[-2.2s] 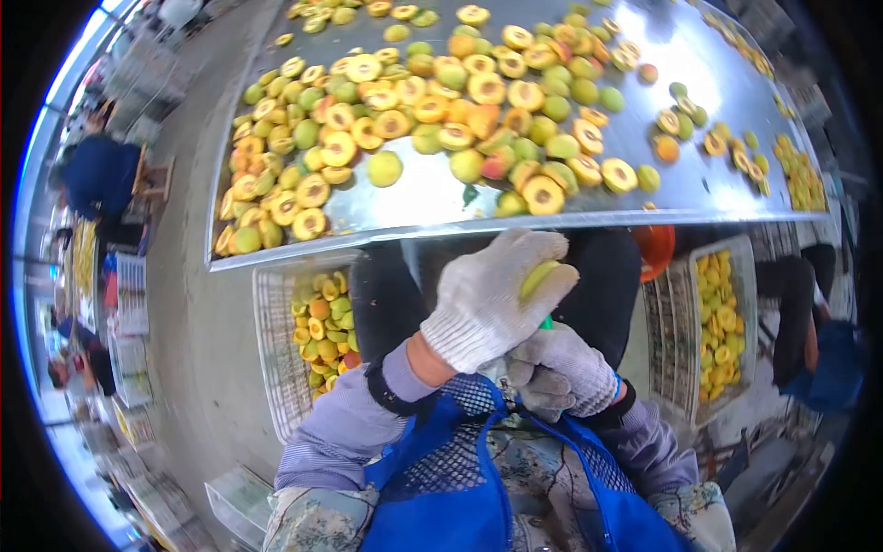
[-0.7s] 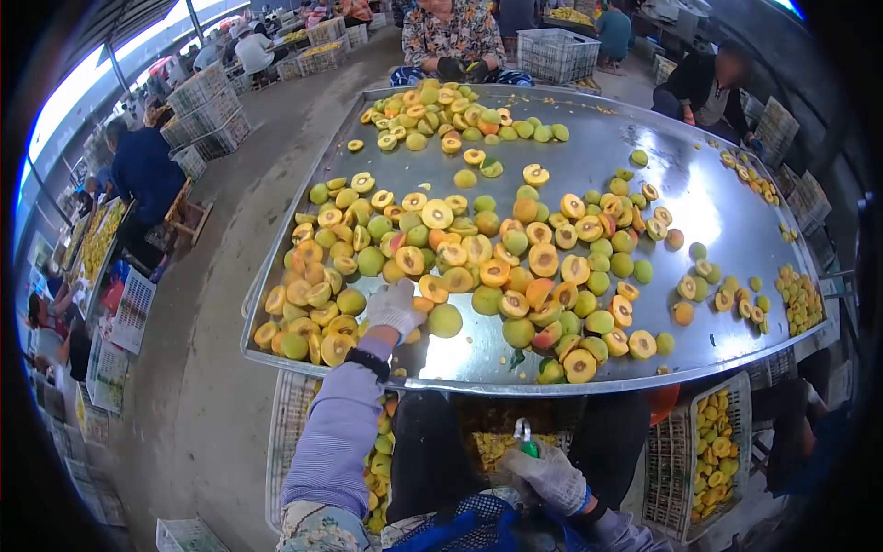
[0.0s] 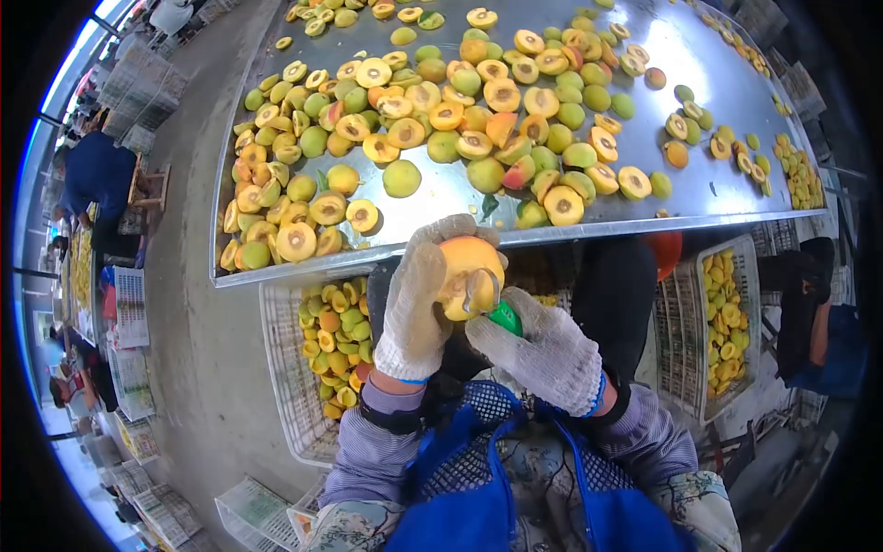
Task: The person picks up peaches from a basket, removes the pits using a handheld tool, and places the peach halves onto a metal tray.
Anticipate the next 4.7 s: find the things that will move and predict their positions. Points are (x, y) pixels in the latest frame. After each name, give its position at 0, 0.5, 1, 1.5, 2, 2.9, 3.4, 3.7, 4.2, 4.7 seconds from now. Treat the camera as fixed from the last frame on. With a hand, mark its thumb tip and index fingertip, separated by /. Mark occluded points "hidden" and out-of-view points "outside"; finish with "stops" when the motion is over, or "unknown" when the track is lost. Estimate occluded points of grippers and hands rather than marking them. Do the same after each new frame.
green-handled pitting tool: (499, 313) (525, 335) (545, 355) (541, 358) (542, 388) (532, 320) (531, 311) (537, 334) (589, 299) (535, 343)
orange peach half: (468, 276) (514, 291) (531, 319) (528, 319) (540, 319) hidden hidden hidden hidden hidden
yellow-green peach half: (402, 178) (402, 178) (402, 178) (402, 178) (402, 178) (424, 179) (508, 282) (532, 300) (525, 297) (513, 312)
left hand: (420, 246)/(465, 224) (498, 276)/(505, 245) (551, 311)/(552, 272) (559, 310)/(556, 276) (511, 258)/(560, 273) (438, 190)/(427, 165) (470, 244)/(507, 240) (512, 278)/(530, 250) (536, 308)/(508, 245) (487, 298)/(502, 264)
right hand: (479, 346)/(472, 325) (498, 353)/(502, 380) (521, 374)/(532, 416) (524, 377)/(521, 412) (539, 407)/(531, 427) (505, 336)/(518, 362) (516, 343)/(503, 325) (520, 379)/(501, 355) (554, 310)/(546, 329) (516, 385)/(500, 357)

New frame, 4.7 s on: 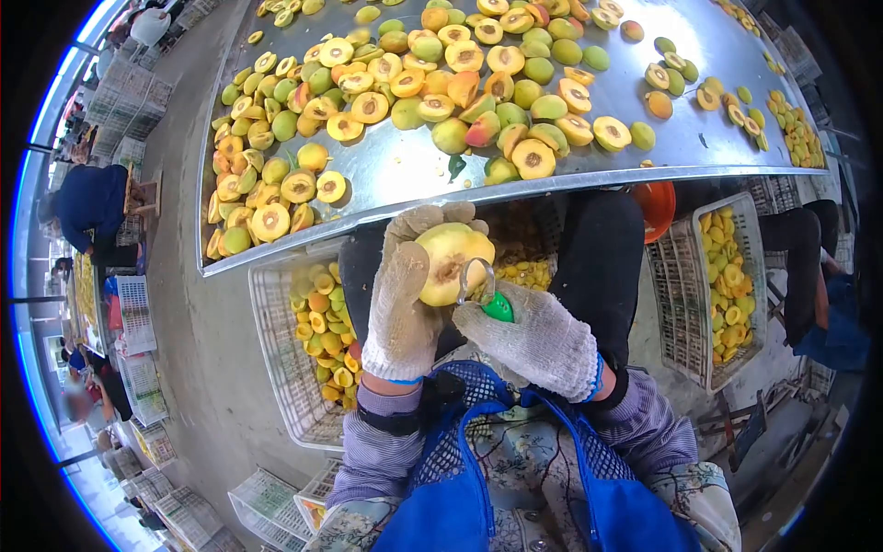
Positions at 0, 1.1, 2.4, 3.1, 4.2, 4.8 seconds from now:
green-handled pitting tool: (493, 299) (508, 306) (506, 366) (497, 309) (510, 314) (528, 300)
yellow-green peach half: (454, 262) (399, 323) (391, 359) (429, 278) (469, 289) (461, 282)
left hand: (409, 242)/(441, 212) (394, 254)/(442, 238) (405, 283)/(456, 283) (380, 254)/(432, 216) (419, 258)/(504, 214) (513, 250)/(516, 245)
right hand: (474, 347)/(454, 316) (467, 334)/(486, 352) (483, 339)/(475, 351) (478, 343)/(488, 323) (486, 346)/(483, 324) (509, 324)/(485, 314)

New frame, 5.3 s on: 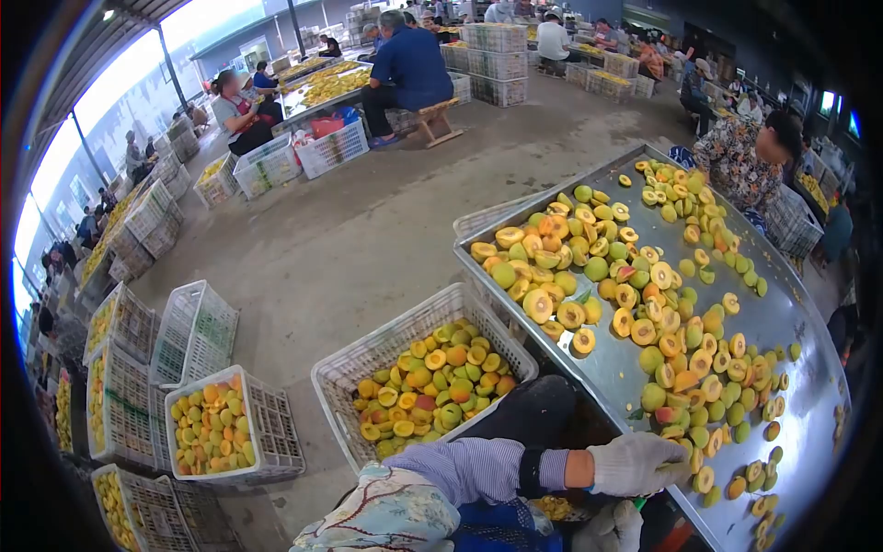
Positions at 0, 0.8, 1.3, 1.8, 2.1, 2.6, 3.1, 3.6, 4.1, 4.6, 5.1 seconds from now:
green-handled pitting tool: (639, 504) (633, 504) (638, 512) (635, 508) (630, 511) (634, 505) (650, 497) (671, 516) stops
yellow-green peach half: (672, 466) (666, 470) (665, 487) (660, 483) (665, 488) (589, 408) hidden hidden hidden hidden hidden
left hand: (681, 476)/(671, 472) (673, 481)/(669, 473) (678, 488)/(685, 476) (671, 489)/(684, 478) (673, 491)/(684, 481) (602, 388)/(603, 384) (648, 431)/(663, 402) (643, 420)/(651, 385) (635, 308)/(618, 286) (661, 329)/(654, 314) (656, 405)/(664, 390)
right hand: (635, 499)/(617, 502) (618, 502)/(604, 513) (616, 511)/(602, 521) (620, 511)/(598, 527) (617, 515)/(600, 524) (617, 514)/(599, 521) (637, 496)/(620, 514) (665, 513)/(646, 525) stops

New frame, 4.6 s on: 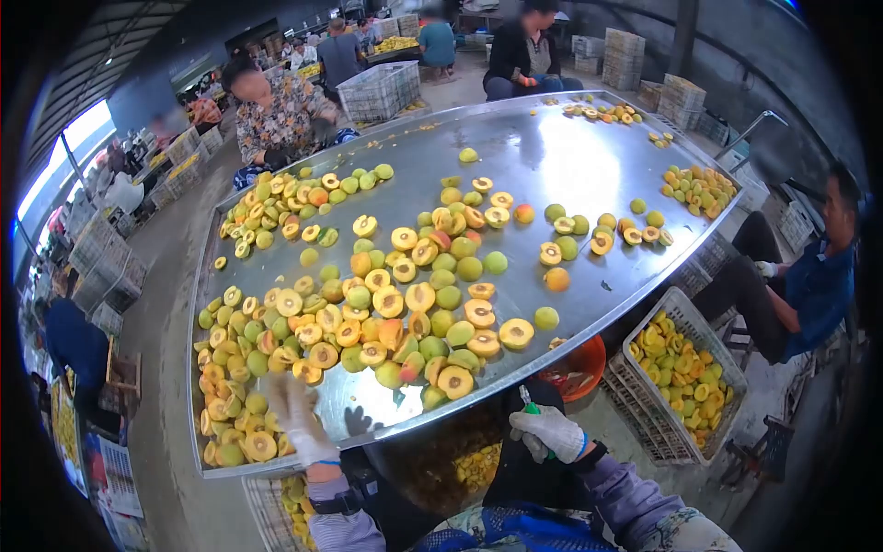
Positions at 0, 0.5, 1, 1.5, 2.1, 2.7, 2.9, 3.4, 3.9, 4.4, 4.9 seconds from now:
left hand: (288, 384)/(279, 375) (396, 377)/(386, 362) (347, 375)/(333, 355) (402, 374)/(387, 359) (407, 376)/(393, 361) (332, 391)/(324, 375) (347, 390)/(342, 373) (408, 393)/(382, 369) (404, 387)/(382, 367) stops
right hand: (514, 416)/(519, 435) (520, 416)/(523, 436) (530, 418)/(532, 438) stops

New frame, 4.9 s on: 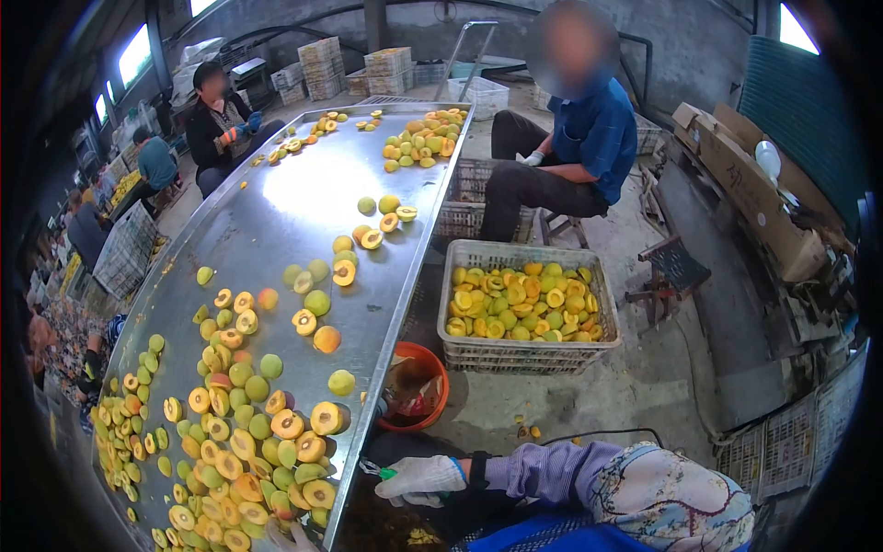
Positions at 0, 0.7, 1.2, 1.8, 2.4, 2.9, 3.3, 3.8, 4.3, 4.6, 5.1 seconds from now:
green-skinned orange peach half: hidden hidden (275, 527) (282, 529) (290, 535) (296, 540) (301, 544) (302, 539) (303, 539) (301, 541) outside
left hand: (293, 524)/(273, 518) (292, 527)/(274, 522) outside (289, 529)/(267, 521) (284, 528)/(272, 515) outside (285, 533)/(281, 531) (301, 529)/(287, 527) stops

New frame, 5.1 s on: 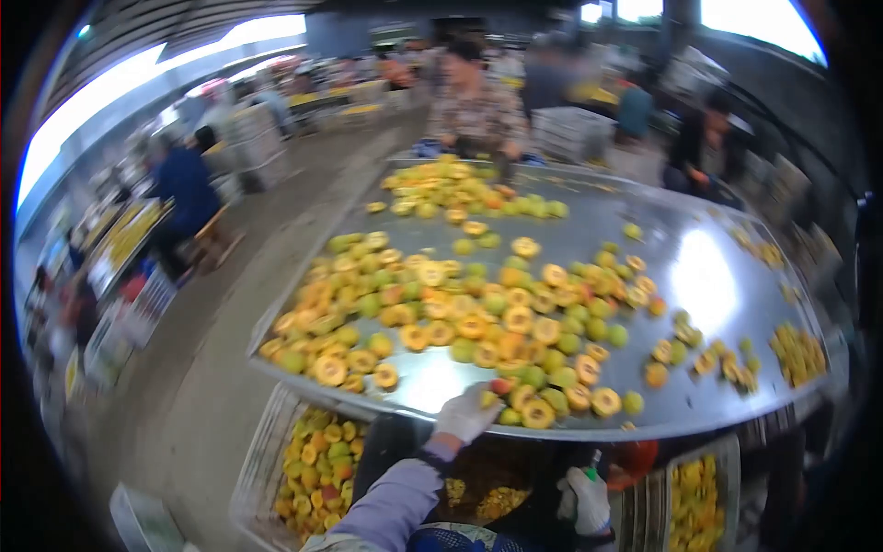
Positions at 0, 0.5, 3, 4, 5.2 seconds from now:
green-handled pitting tool: (592, 469) (586, 467) hidden (503, 477) (505, 489)
green-skinned orange peach half: (488, 399) (481, 399) hidden (503, 441) (506, 460)

